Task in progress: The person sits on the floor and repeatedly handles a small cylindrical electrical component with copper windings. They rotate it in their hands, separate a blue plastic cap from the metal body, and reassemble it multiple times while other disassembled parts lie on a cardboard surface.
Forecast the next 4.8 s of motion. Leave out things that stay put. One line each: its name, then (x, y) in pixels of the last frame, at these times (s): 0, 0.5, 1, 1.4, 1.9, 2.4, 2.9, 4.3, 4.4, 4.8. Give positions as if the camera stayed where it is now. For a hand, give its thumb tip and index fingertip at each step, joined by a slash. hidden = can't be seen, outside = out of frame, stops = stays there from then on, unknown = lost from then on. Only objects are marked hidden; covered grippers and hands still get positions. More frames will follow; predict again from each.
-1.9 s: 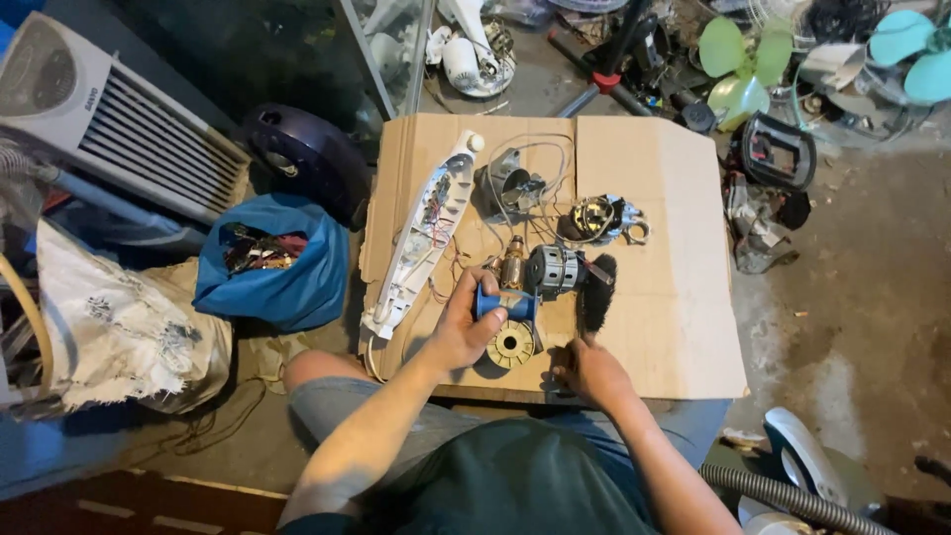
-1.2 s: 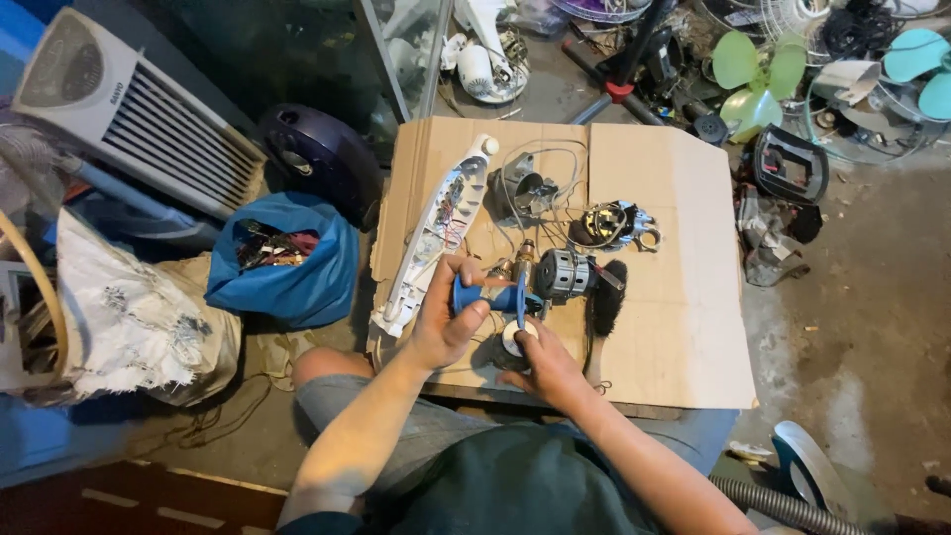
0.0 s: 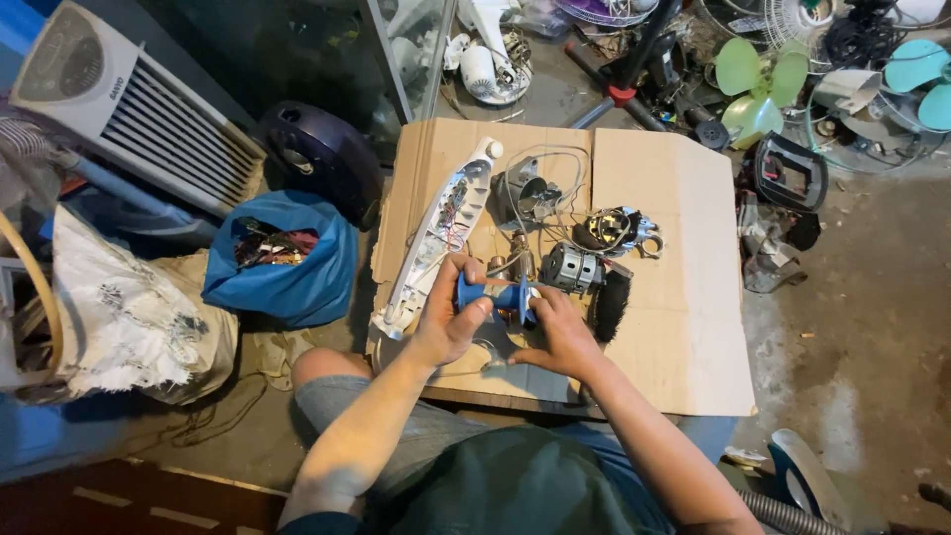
larger blue plastic spool with thin wire: (493, 297) (510, 304) (536, 301) (539, 294) (513, 313) (539, 320) (539, 290) (532, 277) (529, 276) (527, 270)
small blue spool of copper wire: (534, 333) (549, 335) (565, 355) (577, 363) stops
left hand: (487, 298)/(473, 281) (506, 306)/(490, 290) (534, 312)/(515, 292) (538, 304)/(526, 285) (516, 336)/(512, 307) (531, 337)/(522, 315) (534, 303)/(533, 282) (534, 283)/(517, 266) stops
right hand: (514, 360)/(529, 308) (543, 352)/(555, 313) (531, 351)/(530, 339) (553, 337)/(548, 335) (536, 313)/(533, 311) (551, 287)/(546, 296) (545, 312)/(546, 314) (549, 317)/(546, 318) (554, 324)/(550, 324) (531, 343)/(522, 338)

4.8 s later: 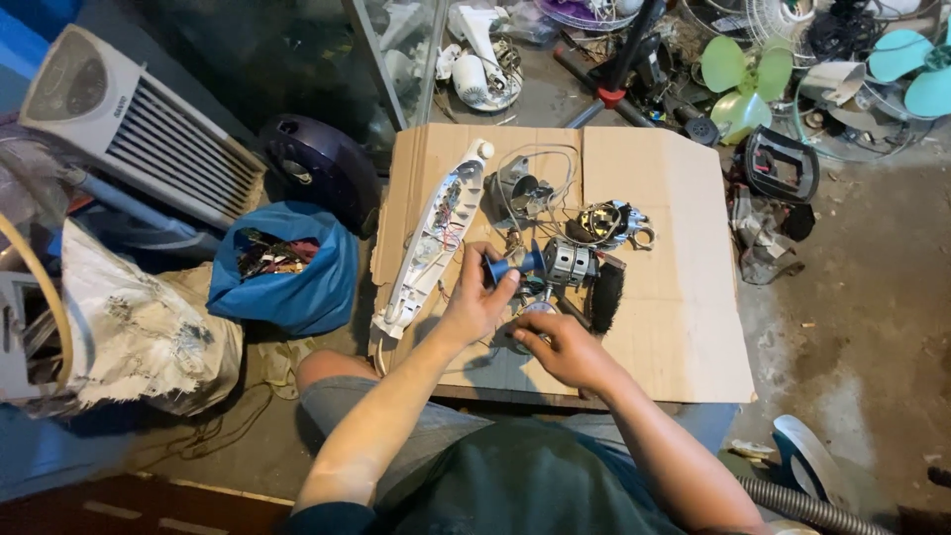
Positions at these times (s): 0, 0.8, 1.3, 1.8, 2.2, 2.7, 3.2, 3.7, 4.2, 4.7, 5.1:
larger blue plastic spool with thin wire: (513, 266) (527, 252) (529, 291) (519, 260) (525, 300) (529, 286) (525, 274) (515, 256) (512, 249) (517, 264) (529, 285)
left hand: (514, 275)/(497, 261) (524, 261)/(515, 242) (525, 304)/(531, 280) (516, 275)/(505, 253) (529, 318)/(529, 283) (529, 302)/(528, 266) (521, 289)/(520, 254) (510, 266)/(503, 234) (511, 260)/(499, 230) (517, 277)/(505, 244) (524, 301)/(517, 262)
right hand: (519, 336)/(511, 332) (564, 308)/(554, 305) (551, 289)/(548, 291) (548, 302)/(542, 300) (553, 288)/(549, 289) (550, 293)/(553, 288) (554, 304)/(554, 298) (549, 297)/(553, 294) (553, 299)/(557, 299) (550, 306)/(550, 308) (562, 266)/(559, 265)

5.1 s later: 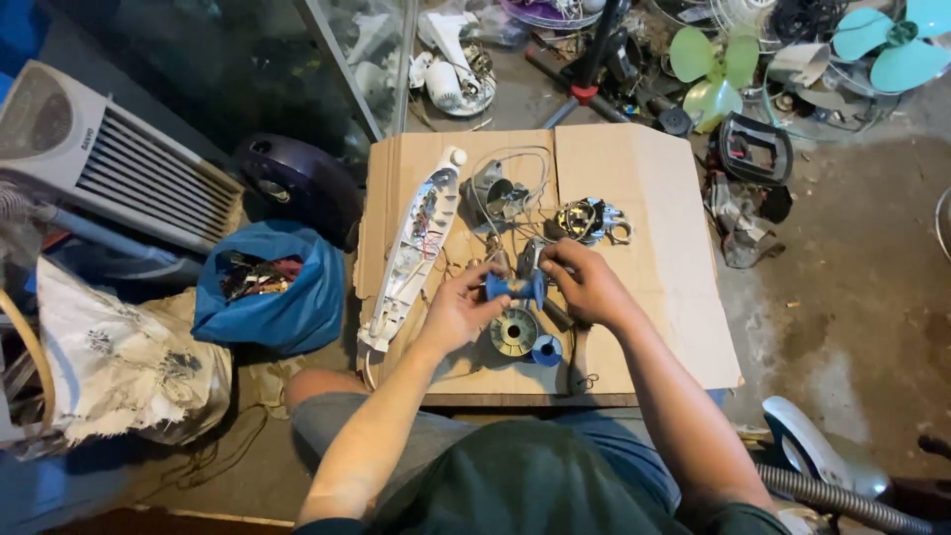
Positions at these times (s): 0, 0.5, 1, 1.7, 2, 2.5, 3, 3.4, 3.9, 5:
larger blue plastic spool with thin wire: (514, 288) (515, 290) (508, 286) (483, 279) (502, 297) (501, 295) (500, 296) (499, 286) (497, 290) (507, 295)
left hand: (509, 305)/(501, 266) (508, 308)/(506, 269) (506, 302)/(500, 264) (484, 293)/(469, 262) (500, 319)/(497, 284) (496, 314)/(494, 275) (494, 317)/(490, 279) (498, 302)/(492, 268) (494, 303)/(486, 271) (502, 312)/(499, 280)
right hand: (544, 268)/(541, 268) (541, 274)/(545, 272) (539, 263)/(541, 264) (523, 306)/(526, 306) (534, 278)/(535, 275) (529, 276)/(536, 278) (539, 269)/(542, 267) (534, 303)/(541, 305) (535, 319)/(540, 318) (534, 287)/(540, 288)

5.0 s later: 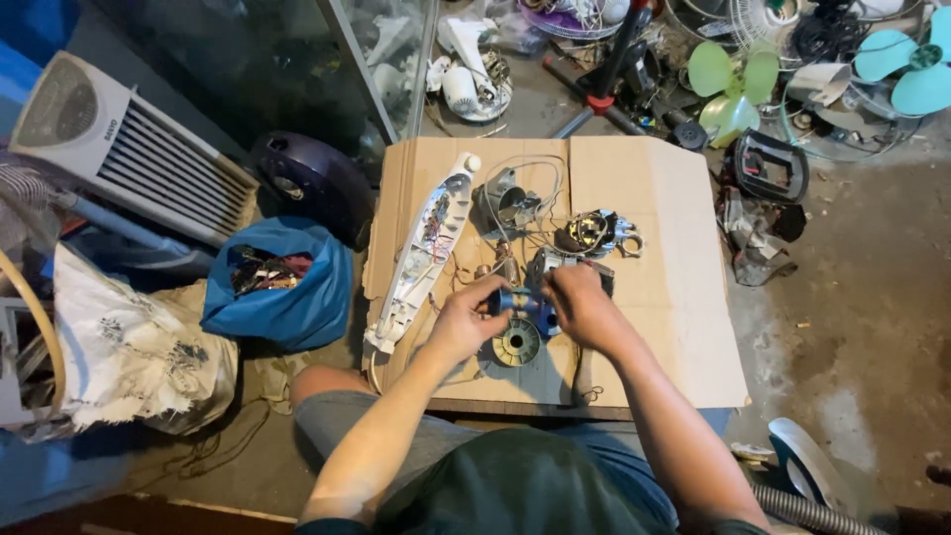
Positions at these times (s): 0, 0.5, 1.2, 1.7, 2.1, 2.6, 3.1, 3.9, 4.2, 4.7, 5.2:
larger blue plastic spool with thin wire: (517, 300) (510, 292) (511, 301) (501, 281) (511, 300) (513, 295) (506, 300) (510, 297) (506, 286) (503, 284) (500, 280)
left hand: (511, 318)/(509, 285) (509, 309)/(497, 272) (503, 311)/(500, 283) (499, 290)/(490, 265) (506, 314)/(503, 283) (511, 316)/(508, 281) (506, 315)/(497, 279) (507, 309)/(500, 272) (503, 298)/(495, 266) (502, 293)/(489, 269) (497, 286)/(486, 266)
right hand: (544, 294)/(550, 295) (539, 296)/(545, 293) (537, 293)/(541, 292) (532, 315)/(534, 312) (541, 288)/(542, 286) (544, 284)/(544, 279) (532, 298)/(534, 294) (541, 293)/(536, 293) (537, 316)/(538, 310) (534, 316)/(537, 316) (534, 316)/(529, 314)

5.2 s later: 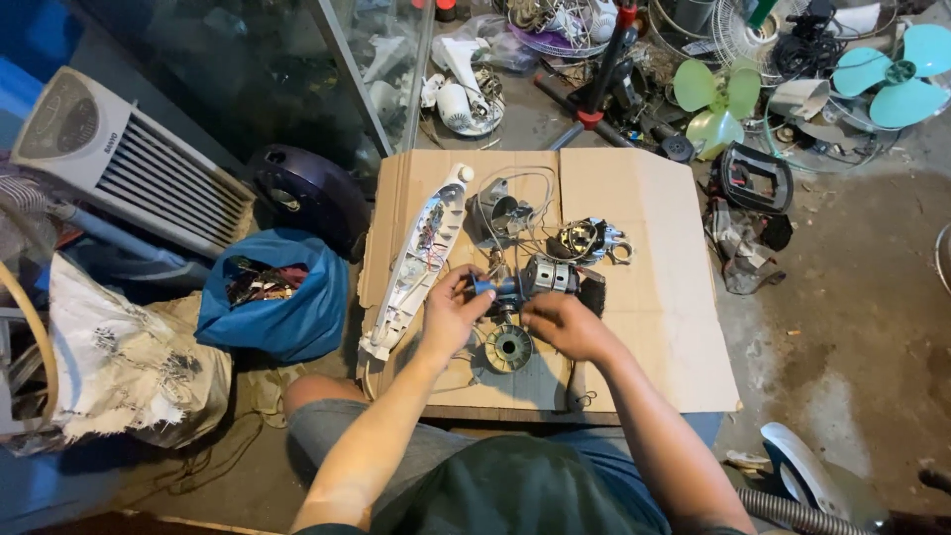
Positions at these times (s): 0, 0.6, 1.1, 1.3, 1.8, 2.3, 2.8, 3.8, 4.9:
left hand: (491, 294)/(481, 274) (492, 295)/(481, 275) (497, 304)/(486, 279) (509, 314)/(504, 284) (498, 305)/(485, 278) (492, 298)/(480, 276) (496, 301)/(482, 276) (497, 317)/(481, 292) (496, 320)/(491, 292)
right hand: (528, 323)/(524, 322) (523, 325)/(519, 323) (533, 320)/(529, 323) (532, 326)/(539, 324) (532, 333)/(533, 334) (528, 325)/(527, 326) (520, 339)/(518, 341) (529, 335)/(533, 334) (529, 340)/(531, 341)

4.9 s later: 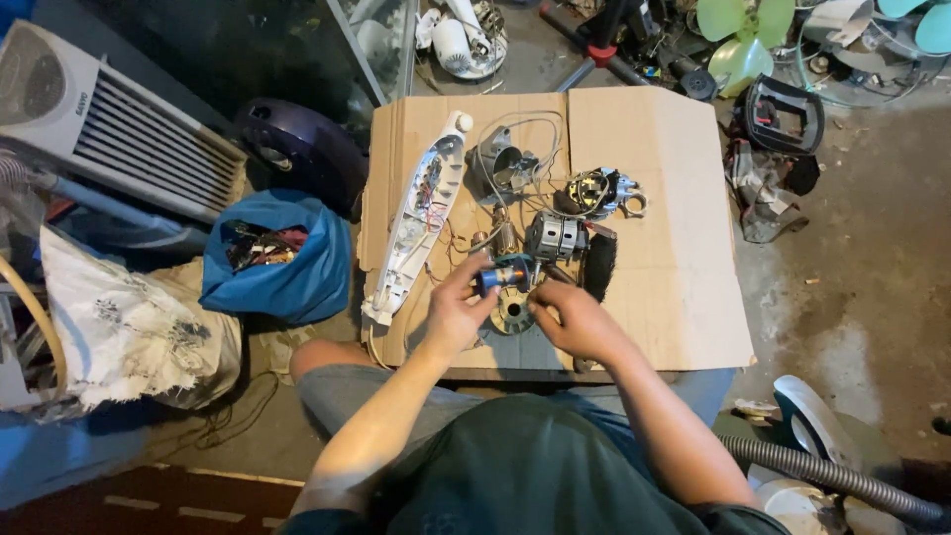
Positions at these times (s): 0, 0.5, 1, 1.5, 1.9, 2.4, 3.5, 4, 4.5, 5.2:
larger blue plastic spool with thin wire: (504, 276) (502, 279) (503, 282) (499, 278) (515, 302) (516, 291) (505, 287) (501, 266) (511, 283) (527, 304)
left hand: (498, 292)/(491, 262) (498, 295)/(485, 264) (501, 297)/(493, 266) (498, 292)/(486, 265) (509, 318)/(505, 279) (507, 304)/(505, 278) (506, 298)/(489, 279) (496, 277)/(487, 241) (506, 298)/(496, 258) (518, 316)/(512, 279)
right hand: (532, 312)/(535, 312) (530, 320)/(527, 320) (535, 319)/(533, 320) (535, 314)/(536, 319) (545, 299)/(542, 294) (542, 325)/(544, 324) (538, 299)/(530, 300) (548, 305)/(538, 294) (543, 276)/(537, 274) (551, 274)/(545, 278)

